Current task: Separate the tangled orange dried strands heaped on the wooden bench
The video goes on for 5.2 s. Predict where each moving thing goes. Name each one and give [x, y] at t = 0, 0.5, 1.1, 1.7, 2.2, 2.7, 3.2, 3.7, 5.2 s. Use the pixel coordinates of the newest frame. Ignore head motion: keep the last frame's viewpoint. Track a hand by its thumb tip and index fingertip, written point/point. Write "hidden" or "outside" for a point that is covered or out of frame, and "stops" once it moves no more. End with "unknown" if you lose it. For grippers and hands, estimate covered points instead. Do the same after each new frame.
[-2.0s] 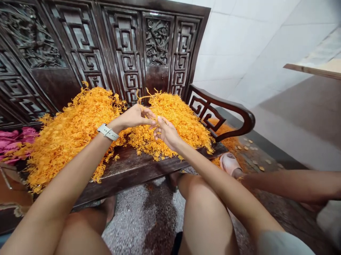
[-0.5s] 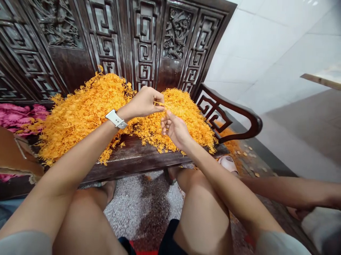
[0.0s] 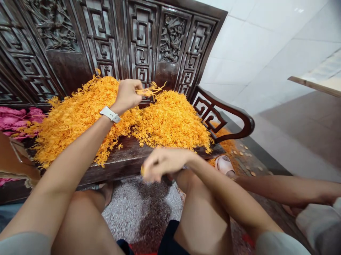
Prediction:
orange dried branching sprig: [149, 91] [133, 77] [144, 93] [132, 72] [154, 84] [154, 84] [136, 74] [116, 67] [117, 69]
left hand: [146, 97]/[144, 97] [140, 92]/[133, 90] [148, 97]/[138, 96] [145, 83]/[143, 85] [163, 75]/[164, 84] [169, 89]/[170, 95] [147, 82]/[147, 79] [130, 69]/[127, 67] [125, 68]/[121, 83]
right hand: [151, 176]/[155, 175] [152, 121]/[148, 124] [148, 205]/[156, 194] [143, 131]/[140, 129] [151, 117]/[158, 113] [160, 113]/[161, 121] [147, 145]/[152, 150] [153, 113]/[148, 124] [149, 155]/[155, 155]

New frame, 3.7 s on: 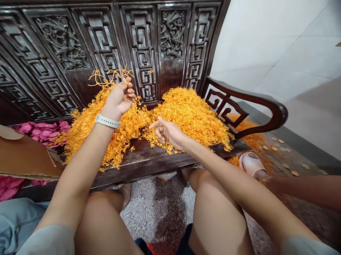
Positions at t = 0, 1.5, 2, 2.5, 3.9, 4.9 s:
orange dried branching sprig: [117, 76] [119, 77] [119, 72] [153, 88] [143, 77] [194, 97]
left hand: [130, 75]/[127, 74] [126, 75]/[124, 90] [125, 69]/[127, 83] [160, 91]/[155, 100] [152, 82]/[150, 91] [177, 110]/[183, 105]
right hand: [157, 115]/[153, 127] [152, 158]/[160, 157] [167, 113]/[167, 114] [156, 125]/[164, 131] [182, 103]/[180, 108] [183, 109]/[183, 118]

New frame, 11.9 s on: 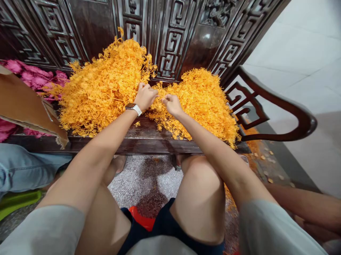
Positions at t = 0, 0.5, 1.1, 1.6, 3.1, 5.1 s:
orange dried branching sprig: [160, 98] [169, 88] [164, 53] outside [311, 57] [161, 68]
left hand: [157, 95]/[156, 96] [145, 99]/[145, 79] [142, 98]/[137, 80] [151, 100]/[144, 89] [160, 92]/[155, 87] [163, 59]/[163, 66]
right hand: [162, 99]/[164, 102] [185, 79]/[191, 83] [174, 16]/[190, 20] unknown

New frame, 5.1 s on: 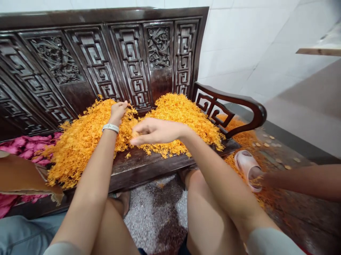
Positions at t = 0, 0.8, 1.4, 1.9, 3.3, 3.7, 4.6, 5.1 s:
orange dried branching sprig: [129, 108] [154, 111] [133, 114] [152, 105] [157, 95] [159, 102] [157, 106] [156, 107]
left hand: [129, 102]/[130, 106] [154, 108]/[152, 112] [132, 109]/[130, 116] [153, 102]/[153, 104] [156, 91]/[155, 101] [159, 107]/[156, 110] [157, 109]/[156, 111] [156, 108]/[156, 109]
right hand: [131, 148]/[146, 144] [157, 105]/[158, 110] [143, 182]/[153, 173] [161, 107]/[160, 112] [148, 114]/[159, 118] [152, 113]/[161, 115] [155, 114]/[159, 111] [155, 114]/[160, 113]

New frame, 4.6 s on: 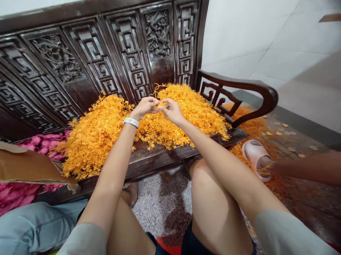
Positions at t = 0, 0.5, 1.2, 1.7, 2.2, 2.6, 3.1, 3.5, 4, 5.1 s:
orange dried branching sprig: [159, 98] [157, 99] [163, 101] [161, 93] [135, 100] [150, 95] [153, 99] [162, 105] hidden [158, 104]
left hand: [159, 101]/[157, 103] [157, 100]/[157, 100] [163, 101]/[160, 103] [157, 106]/[159, 92] [134, 99]/[132, 97] [154, 96]/[151, 92] [158, 100]/[158, 94] [163, 106]/[161, 102] unknown
right hand: [157, 105]/[161, 102] [157, 106]/[161, 104] [164, 99]/[168, 103] [159, 102]/[164, 105] [171, 83]/[168, 90] [152, 103]/[157, 106] [158, 103]/[160, 106] [162, 103]/[165, 103] [143, 135]/[145, 134] [156, 106]/[160, 107]

